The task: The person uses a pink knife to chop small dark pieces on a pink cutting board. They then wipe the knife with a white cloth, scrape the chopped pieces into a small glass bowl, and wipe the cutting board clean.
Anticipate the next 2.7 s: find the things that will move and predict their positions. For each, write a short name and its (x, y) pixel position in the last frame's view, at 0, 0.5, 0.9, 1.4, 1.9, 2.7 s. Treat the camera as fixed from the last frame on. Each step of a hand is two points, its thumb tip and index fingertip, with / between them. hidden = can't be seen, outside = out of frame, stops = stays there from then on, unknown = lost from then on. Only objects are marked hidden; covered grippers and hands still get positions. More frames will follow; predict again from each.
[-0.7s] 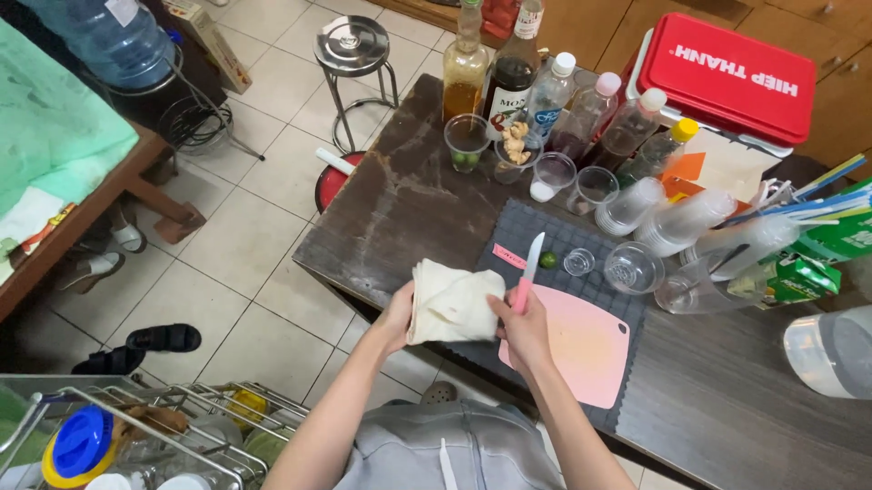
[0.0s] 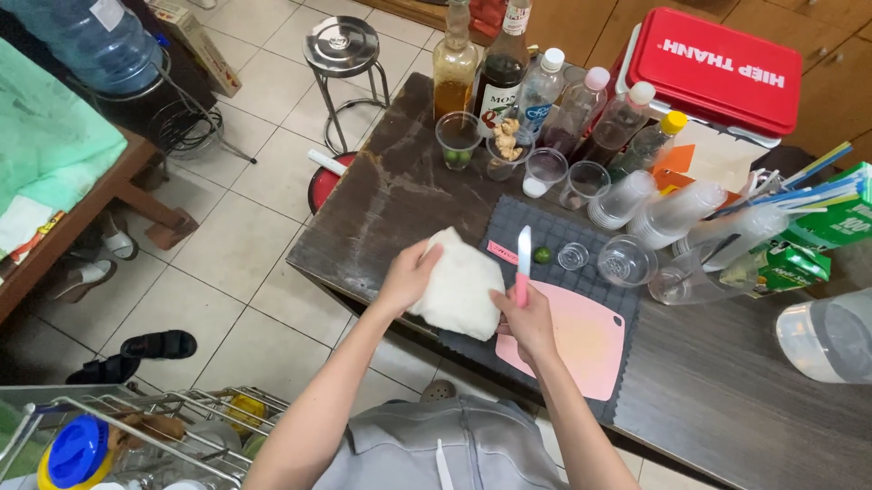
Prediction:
white folded cloth: (459, 284) (416, 261) (403, 258) stops
pink-handled knife: (523, 272) (557, 309) (558, 310) (533, 306) (511, 295) (516, 233)
pink knife sheath: (501, 252) (501, 252) (514, 257) (497, 241) (476, 246) (487, 219)
left hand: (447, 247)/(446, 242) (400, 225)/(400, 211) (499, 256)/(507, 248) (502, 246)/(501, 238) (487, 247)/(484, 242) (502, 226)/(495, 222)
right hand: (492, 294)/(507, 304) (542, 312)/(538, 332) (568, 316)/(544, 333) (542, 312)/(525, 327) (521, 302)/(505, 322) (588, 328)/(600, 334)

